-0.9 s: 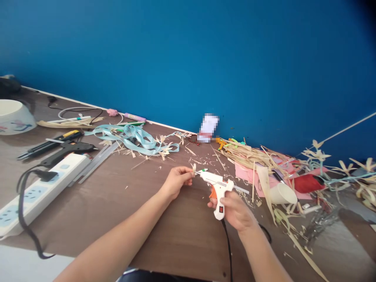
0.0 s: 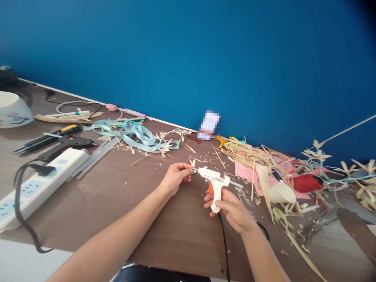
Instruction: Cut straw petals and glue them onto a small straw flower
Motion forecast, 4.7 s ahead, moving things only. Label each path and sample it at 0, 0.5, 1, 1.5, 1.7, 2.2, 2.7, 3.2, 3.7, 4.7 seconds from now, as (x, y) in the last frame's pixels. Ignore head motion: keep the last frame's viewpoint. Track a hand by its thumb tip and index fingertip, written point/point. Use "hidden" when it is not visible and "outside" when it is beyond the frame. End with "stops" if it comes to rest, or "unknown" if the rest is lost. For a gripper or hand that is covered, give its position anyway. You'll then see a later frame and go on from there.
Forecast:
white hot glue gun: (216, 180) (226, 184) (219, 184) (217, 185) (216, 185) (216, 185) (220, 183) (217, 183) (215, 186) (219, 184)
right hand: (215, 201)/(210, 192) (221, 189)/(219, 192) (216, 191)/(214, 198) (214, 195)/(214, 188) (214, 195)/(213, 186) (215, 194)/(214, 187) (218, 194)/(216, 190) (216, 194)/(215, 188) stops

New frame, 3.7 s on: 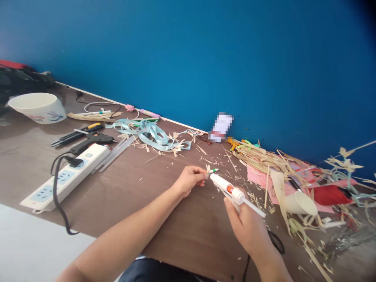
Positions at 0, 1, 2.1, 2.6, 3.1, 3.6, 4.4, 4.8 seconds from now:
white hot glue gun: (227, 189) (231, 187) (230, 192) (231, 191) (229, 193) (227, 189) (215, 171) (229, 179)
small straw flower: (209, 170) (207, 169) (208, 171) (209, 171) (208, 171) (193, 157) (189, 155) (190, 156)
white marker with green cap: (210, 172) (210, 172) (210, 172) (210, 172) (210, 172) (210, 172) (205, 172) (217, 181)
left hand: (209, 175)/(207, 176) (209, 174)/(207, 175) (209, 176)/(207, 176) (209, 177)/(207, 176) (210, 177)/(208, 176) (198, 162)/(196, 162) (193, 159)/(191, 158) (194, 159)/(192, 158)
right hand: (228, 199)/(226, 190) (230, 198)/(228, 189) (219, 198)/(224, 208) (219, 199)/(223, 202) (218, 199)/(223, 205) (222, 195)/(228, 195) (218, 179)/(217, 176) (231, 187)/(231, 184)

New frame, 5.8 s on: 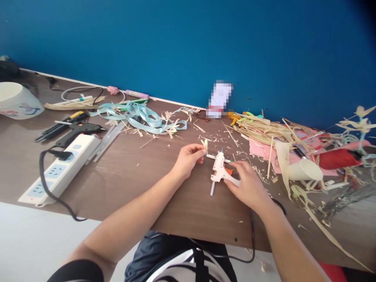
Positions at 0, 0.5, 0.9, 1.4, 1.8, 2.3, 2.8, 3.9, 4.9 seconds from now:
small straw flower: (205, 145) (210, 150) (211, 152) (214, 155) (215, 156) (216, 157) (208, 150) (214, 158) (206, 151)
left hand: (208, 151)/(206, 152) (213, 156)/(212, 156) (213, 158)/(213, 158) (213, 160)/(214, 161) (213, 161)/(216, 163) (214, 161)/(219, 162) (213, 155)/(210, 157) (220, 165)/(218, 165) (212, 157)/(211, 161)
right hand: (228, 179)/(229, 166) (219, 162)/(217, 156) (215, 160)/(213, 159) (214, 160)/(213, 162) (217, 162)/(215, 166) (218, 163)/(215, 165) (216, 164)/(214, 159) (216, 164)/(218, 170) (222, 159)/(219, 159)

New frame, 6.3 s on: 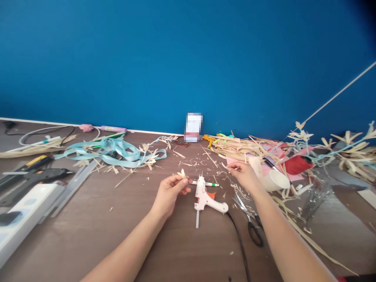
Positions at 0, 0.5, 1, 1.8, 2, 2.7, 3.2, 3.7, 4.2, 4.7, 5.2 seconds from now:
small straw flower: (182, 174) (184, 177) (187, 178) (191, 180) (192, 180) stops
cut straw petal: (224, 166) (193, 174) (193, 175) (194, 177) stops
left hand: (189, 180)/(189, 181) (190, 182)/(191, 181) (191, 183)/(194, 183) (191, 185)/(195, 186) (191, 185)/(195, 186) (194, 187)/(196, 186) (194, 187)/(197, 187) stops
right hand: (227, 168)/(226, 169) (195, 181)/(195, 181) (194, 184)/(194, 184) (195, 185)/(195, 188) (196, 185)/(195, 188) (196, 186)/(196, 189) stops

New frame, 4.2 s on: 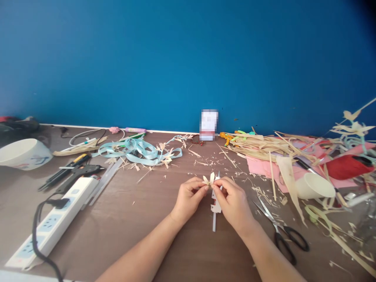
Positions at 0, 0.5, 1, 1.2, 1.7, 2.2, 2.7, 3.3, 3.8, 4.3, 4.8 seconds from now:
white hot glue gun: (216, 204) (216, 204) (216, 204) (216, 204) (216, 204) (216, 204) (216, 204) (216, 204) (216, 204) (219, 197) (229, 197)
small straw flower: (209, 181) (210, 181) (210, 183) (210, 182) (208, 182) (209, 184) (209, 183) (209, 184) (208, 183) (199, 173) (198, 173)
cut straw petal: (212, 177) (211, 177) (211, 179) (210, 178) (210, 178) (210, 181) (210, 179) (209, 181) (208, 179) (199, 170) (199, 170)
left hand: (209, 186)/(211, 190) (209, 187)/(213, 188) (211, 188)/(214, 190) (211, 189)/(214, 190) (211, 188)/(213, 191) (212, 190)/(214, 190) (212, 190)/(213, 191) (211, 190)/(212, 192) (209, 188)/(210, 189) (202, 179)/(202, 182) (201, 178)/(201, 181)
right hand: (215, 186)/(212, 189) (215, 186)/(212, 190) (215, 187)/(213, 191) (214, 187)/(213, 190) (214, 187)/(213, 190) (214, 189)/(213, 192) (215, 188)/(213, 192) (216, 189)/(211, 192) (214, 189)/(209, 191) (232, 210)/(227, 195) (236, 209)/(231, 196)

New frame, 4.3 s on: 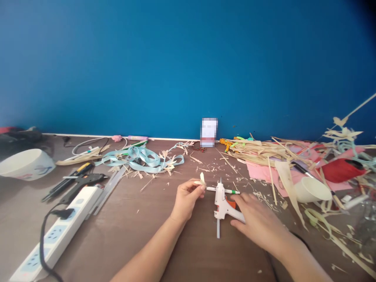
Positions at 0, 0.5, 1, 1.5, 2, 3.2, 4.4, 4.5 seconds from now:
white hot glue gun: (222, 203) (233, 202) (247, 198) (247, 210) (242, 209) (237, 225) stops
small straw flower: (202, 180) (201, 180) (205, 185) (207, 186) (208, 187) stops
cut straw petal: (202, 177) (202, 176) (206, 181) (208, 182) (209, 184) stops
left hand: (206, 186)/(205, 188) (204, 185)/(205, 187) (209, 187)/(208, 190) (210, 191)/(212, 194) (211, 193)/(213, 195) (210, 194)/(211, 199) stops
right hand: (235, 216)/(229, 201) (239, 215)/(234, 202) (249, 207)/(238, 201) (249, 219)/(235, 220) (241, 221)/(231, 219) (233, 233)/(236, 226) (233, 236)/(234, 224) (233, 235)/(233, 224)

